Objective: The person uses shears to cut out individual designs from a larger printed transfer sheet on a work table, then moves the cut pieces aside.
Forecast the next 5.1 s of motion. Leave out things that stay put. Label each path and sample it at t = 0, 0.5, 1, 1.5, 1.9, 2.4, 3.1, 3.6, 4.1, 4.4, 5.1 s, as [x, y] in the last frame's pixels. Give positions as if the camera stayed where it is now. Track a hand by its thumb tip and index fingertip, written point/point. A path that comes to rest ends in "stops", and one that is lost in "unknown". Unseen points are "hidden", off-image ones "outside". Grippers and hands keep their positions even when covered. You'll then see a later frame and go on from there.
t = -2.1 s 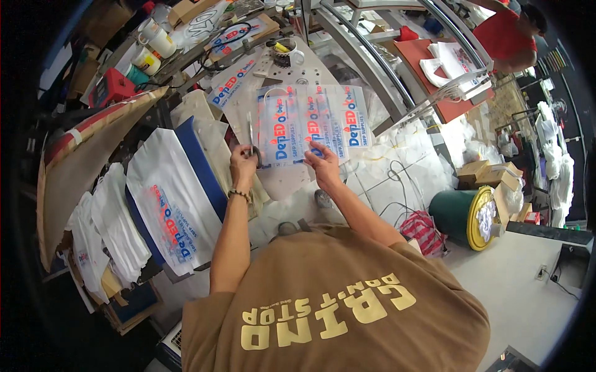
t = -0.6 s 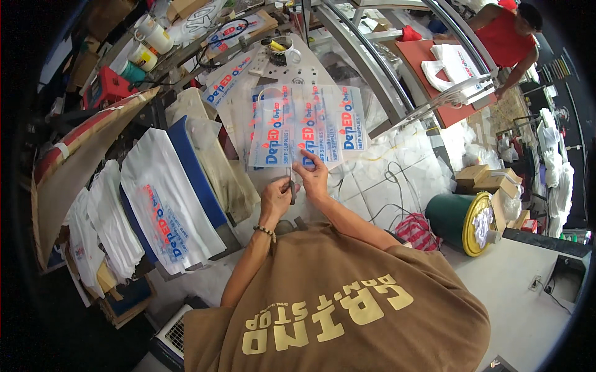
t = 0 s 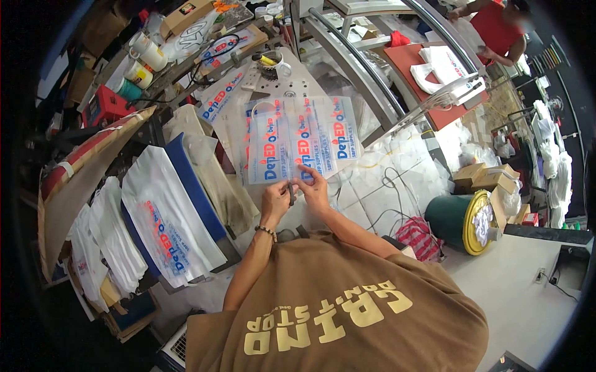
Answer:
black-handled shears: [290, 184] [284, 160] [295, 155] [241, 203] [154, 241] [173, 247] [152, 247] [214, 218] [267, 173] [268, 171] [289, 213]
large printed transfer sheet: [307, 138] [308, 136] [322, 139] [318, 134] [302, 138] [259, 144] [282, 144] [298, 138] stops
cut single-logo transfer piece: hidden hidden [262, 151] [265, 189] [173, 239] [163, 244] [171, 234] [167, 238] stops
left hand: [294, 184]/[293, 182] [288, 155]/[288, 158] [297, 155]/[293, 154] [244, 206]/[240, 194] [158, 250]/[152, 242] [166, 241]/[156, 232] [158, 250]/[149, 245] [215, 222]/[207, 209] [267, 183]/[261, 168] [267, 181]/[261, 167] [294, 215]/[288, 207]
right hand: [293, 179]/[299, 165] [295, 186]/[299, 170] [304, 194]/[309, 180] [324, 174]/[328, 179] [260, 149]/[282, 129] [223, 152]/[215, 140] [217, 203]/[215, 195] [314, 150]/[333, 138] [325, 138]/[325, 141] [331, 136]/[328, 139] [302, 172]/[308, 162]

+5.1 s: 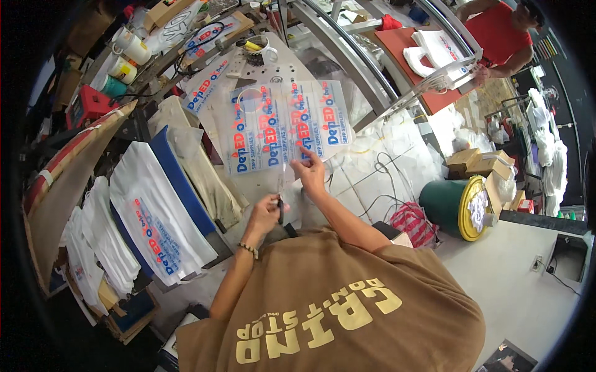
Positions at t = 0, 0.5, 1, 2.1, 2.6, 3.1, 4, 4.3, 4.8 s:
black-handled shears: [280, 202] [285, 190] [285, 191] [285, 161] [285, 142] [290, 142] [291, 192] [289, 201] [285, 238]
large printed transfer sheet: [289, 126] [282, 127] [283, 130] [289, 127] [311, 127] [315, 129] [295, 131] stops
small clear film scrap: hidden hidden hidden hidden hidden hidden [219, 58] [219, 56] [283, 144]
left hand: [285, 204]/[279, 196] [293, 195]/[286, 188] [289, 193]/[286, 187] [292, 163]/[289, 160] [290, 140]/[286, 140] [296, 138]/[293, 139] [296, 201]/[288, 192] [288, 207]/[281, 198] [282, 247]/[278, 239]
right hand: [292, 160]/[298, 149] [289, 165]/[296, 155] [287, 168]/[292, 153] [292, 169]/[296, 153] [297, 176]/[300, 160] [309, 184]/[310, 167] [218, 69]/[209, 66] [215, 70]/[210, 64] [387, 136]/[379, 143]

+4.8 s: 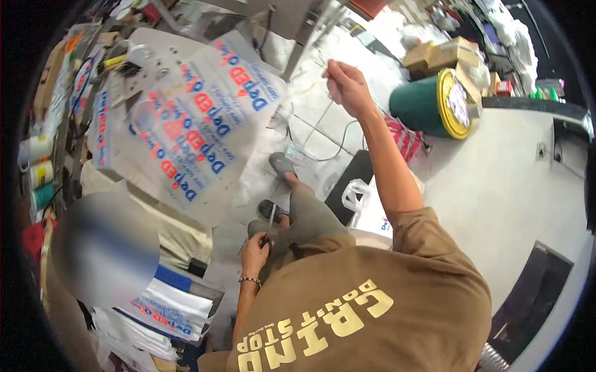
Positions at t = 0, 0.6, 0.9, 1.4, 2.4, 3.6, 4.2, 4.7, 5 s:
black-handled shears: [269, 230] [251, 225] [248, 218] [263, 218] [240, 220] [182, 187] [189, 191] [180, 186] [182, 184]
large printed transfer sheet: [212, 112] [212, 112] [212, 112] [212, 112] [212, 112] [217, 96] [217, 105] [209, 111] [213, 107]
small clear film scrap: [216, 130] [292, 157] [290, 155] [301, 145] [106, 113] hidden hidden hidden hidden
left hand: [272, 241]/[264, 234] [256, 231]/[249, 224] [251, 223]/[244, 216] [264, 225]/[258, 217] [246, 237]/[236, 225] [190, 193]/[174, 190] [194, 196]/[176, 191] [190, 192]/[172, 189] [191, 191]/[175, 189]
right hand: [324, 67]/[318, 80] [294, 165]/[299, 154] [292, 159]/[299, 145] [306, 147]/[309, 147] [109, 132]/[109, 129] [212, 159]/[205, 121] [195, 117]/[185, 83] [228, 158]/[218, 131] [222, 163]/[220, 151]

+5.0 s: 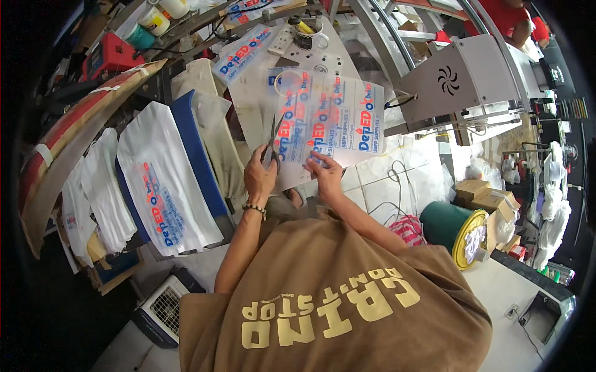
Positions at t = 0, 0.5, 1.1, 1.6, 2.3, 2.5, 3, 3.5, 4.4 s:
black-handled shears: [272, 146] [299, 188] [303, 185] [303, 181] [305, 161] [309, 157] [313, 129] [330, 148] [149, 194]
large printed transfer sheet: [331, 119] [328, 118] [330, 120] [328, 122] [330, 121] [332, 120] [348, 121] [351, 124] [342, 116]
cut single-logo transfer piece: hidden hidden hidden hidden hidden hidden [296, 108] [304, 126] [170, 191]
left hand: [275, 156]/[263, 144] [304, 197]/[299, 186] [310, 191]/[303, 181] [308, 180]/[307, 175] [312, 161]/[307, 157] [315, 155]/[310, 151] [320, 129]/[315, 126] [329, 152]/[328, 139] [150, 201]/[143, 195]
right hand: [309, 158]/[312, 149] [312, 156]/[317, 148] [313, 159]/[318, 150] [312, 161]/[319, 152] [315, 165]/[320, 156] [317, 166]/[325, 155] [322, 171]/[328, 161] [332, 184]/[334, 179] [302, 135]/[322, 113]

